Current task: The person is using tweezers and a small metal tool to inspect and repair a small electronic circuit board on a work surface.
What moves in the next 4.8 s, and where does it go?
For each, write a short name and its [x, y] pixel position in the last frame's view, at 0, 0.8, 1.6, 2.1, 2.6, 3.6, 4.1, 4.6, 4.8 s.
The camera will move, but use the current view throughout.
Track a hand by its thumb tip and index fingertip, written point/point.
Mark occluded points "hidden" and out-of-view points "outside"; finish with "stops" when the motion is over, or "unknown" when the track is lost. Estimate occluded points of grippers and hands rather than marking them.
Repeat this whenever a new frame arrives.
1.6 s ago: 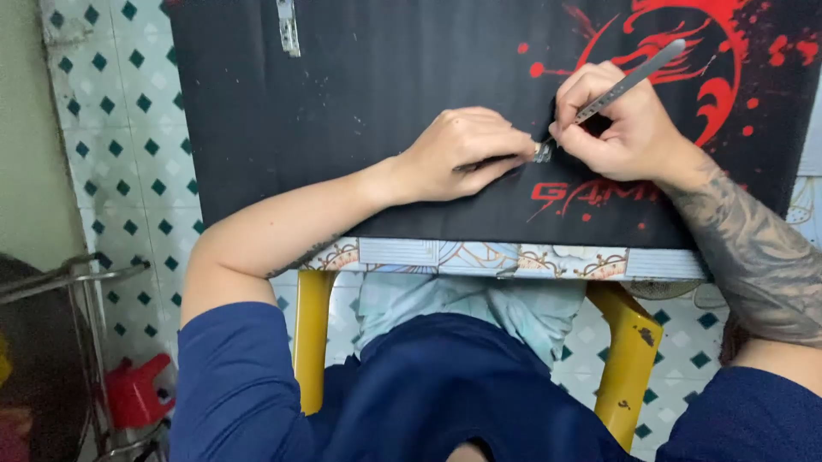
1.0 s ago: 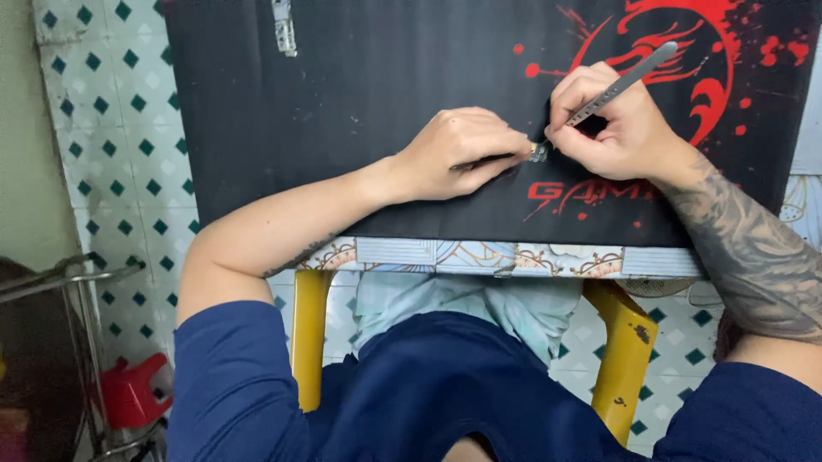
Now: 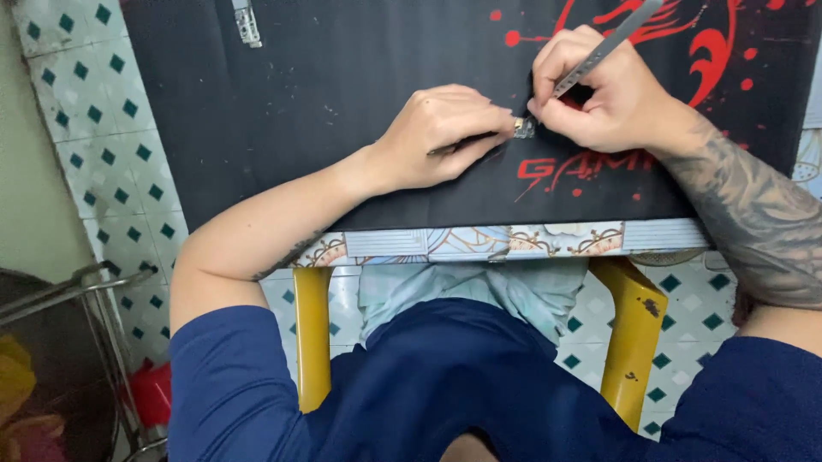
silver perforated tweezers: [595, 59] [601, 54] [596, 56] [602, 50] [603, 52] [555, 134] [551, 104] stops
small narrow circuit board: [521, 128] [521, 128] [521, 129] [521, 128] [522, 128] [481, 96] [507, 69] [516, 106] [518, 107]
right hand: [529, 95]/[545, 102] [532, 97]/[543, 102] [529, 100]/[543, 103] [531, 93]/[548, 98] [533, 89]/[545, 101] [515, 131]/[521, 117] [519, 115]/[510, 89] [510, 115]/[535, 91] [512, 113]/[536, 92]

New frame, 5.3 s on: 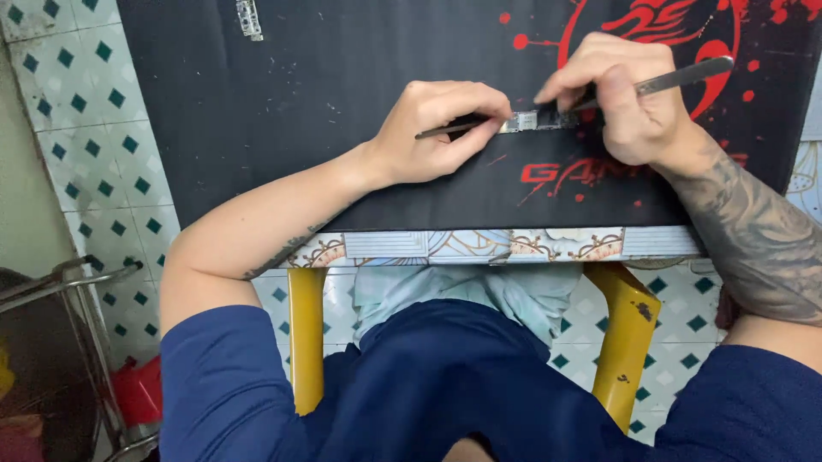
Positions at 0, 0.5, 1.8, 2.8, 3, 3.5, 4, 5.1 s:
silver perforated tweezers: [649, 87] [629, 94] [604, 116] [605, 114] [603, 118] [602, 111] [597, 136] [588, 96]
small narrow circuit board: [539, 121] [525, 119] [517, 119] [518, 120] [518, 119] [516, 120] [518, 120] [506, 123]
right hand: [608, 65]/[542, 95] [531, 114]/[549, 116] [529, 131]/[538, 131] [529, 127]/[538, 130] [526, 133]/[541, 135] [528, 127]/[538, 127] [526, 132]/[538, 139] [515, 116]/[521, 107]

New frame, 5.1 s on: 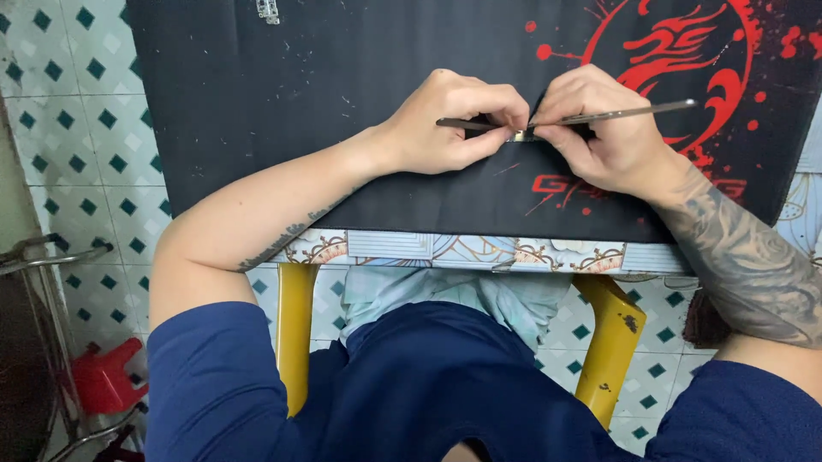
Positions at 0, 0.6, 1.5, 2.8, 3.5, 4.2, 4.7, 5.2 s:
silver perforated tweezers: [610, 114] [584, 156] [561, 181] [554, 192] [554, 193] [557, 190] stops
right hand: [535, 127]/[541, 119] [532, 141]/[532, 141] [518, 152]/[522, 147] [528, 172]/[510, 160] [531, 177]/[509, 164] [534, 171]/[508, 158] [535, 163]/[508, 157] [534, 158]/[507, 152]

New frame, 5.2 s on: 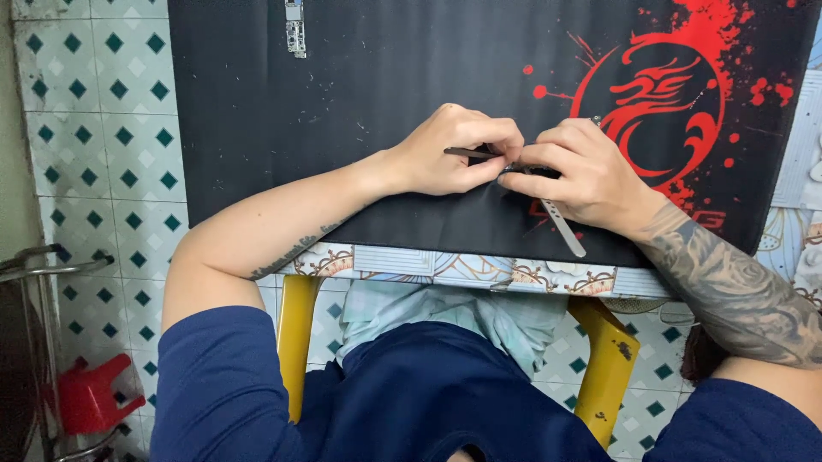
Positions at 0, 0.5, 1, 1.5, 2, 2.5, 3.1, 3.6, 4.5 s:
silver perforated tweezers: [554, 212] [551, 212] [553, 211] [560, 203] [568, 199] [571, 197] [592, 191] [578, 146] [674, 123]
thin black metal tool: [475, 153] [475, 154] [475, 153] [475, 153] [476, 153] [475, 154] [474, 154] [484, 218] [473, 164]
small narrow circuit board: [516, 166] [517, 165] [517, 164] [518, 161] [519, 160] [518, 159] [521, 158] [544, 183] [548, 170]
left hand: [506, 159]/[510, 162] [505, 159]/[510, 162] [506, 157]/[509, 163] [506, 157]/[510, 163] [504, 159]/[508, 164] [505, 157]/[508, 163] [505, 159]/[509, 165] [523, 219]/[523, 228] [525, 161]/[528, 156]
right hand: [531, 183]/[506, 178] [529, 183]/[507, 181] [526, 189]/[506, 182] [525, 177]/[515, 179] [520, 169]/[517, 177] [521, 168]/[519, 173] [525, 167]/[522, 169] [562, 111]/[562, 100] [607, 104]/[594, 111]

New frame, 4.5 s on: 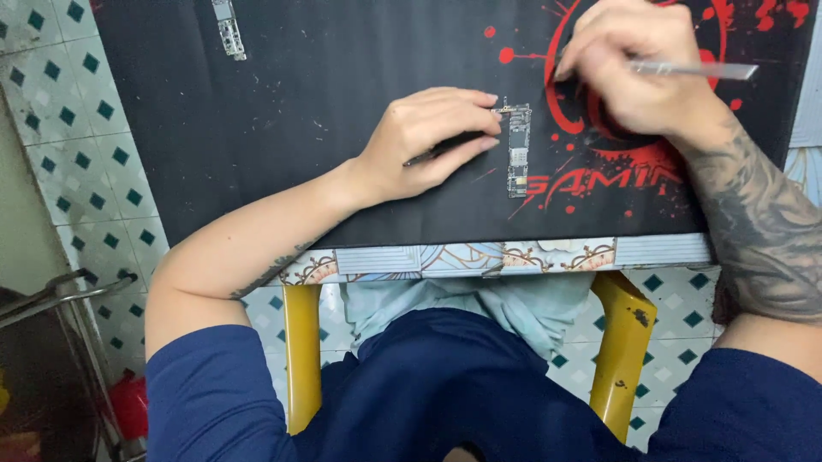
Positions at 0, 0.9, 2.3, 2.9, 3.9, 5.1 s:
silver perforated tweezers: [661, 68] [623, 114] [621, 117] [623, 116] [637, 101] [627, 39]
thin black metal tool: [434, 153] [436, 159] [438, 155] [438, 154] [443, 156] [448, 177]
left hand: [491, 140]/[493, 135] [490, 143]/[505, 132] [491, 146]/[506, 129] [490, 143]/[504, 132] [490, 145]/[504, 131] [485, 158]/[499, 153]
right hand: [582, 57]/[568, 67] [541, 134]/[551, 137] [552, 138]/[544, 133] [558, 140]/[549, 136] [571, 124]/[563, 128] [549, 93]/[575, 69]

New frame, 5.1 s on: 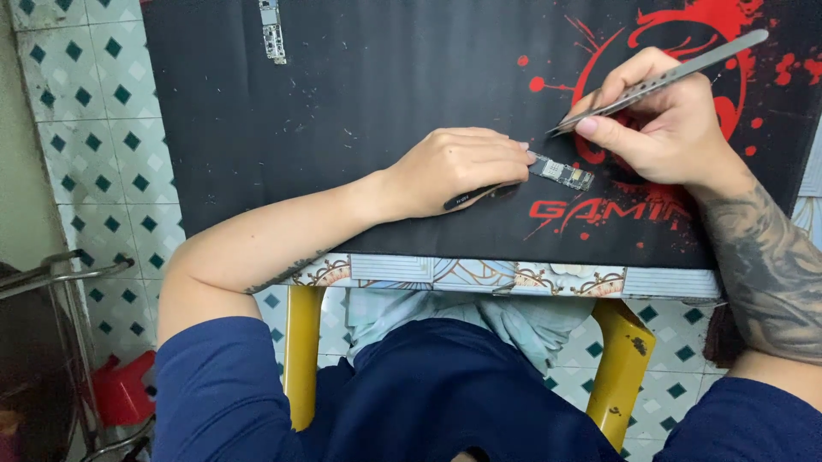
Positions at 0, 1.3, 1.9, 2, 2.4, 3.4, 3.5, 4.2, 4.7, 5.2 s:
silver perforated tweezers: [658, 82] [625, 122] [624, 118] [621, 124] [619, 124] [625, 114] [626, 115] [622, 125] [626, 129] [623, 133]
right hand: [577, 124]/[605, 105] [560, 169]/[576, 154] [555, 161]/[573, 149] [554, 169]/[569, 155] [555, 169]/[566, 157] [556, 156]/[574, 141] [557, 156]/[574, 143] [549, 158]/[565, 152] [543, 156]/[561, 160] [544, 156]/[555, 161]

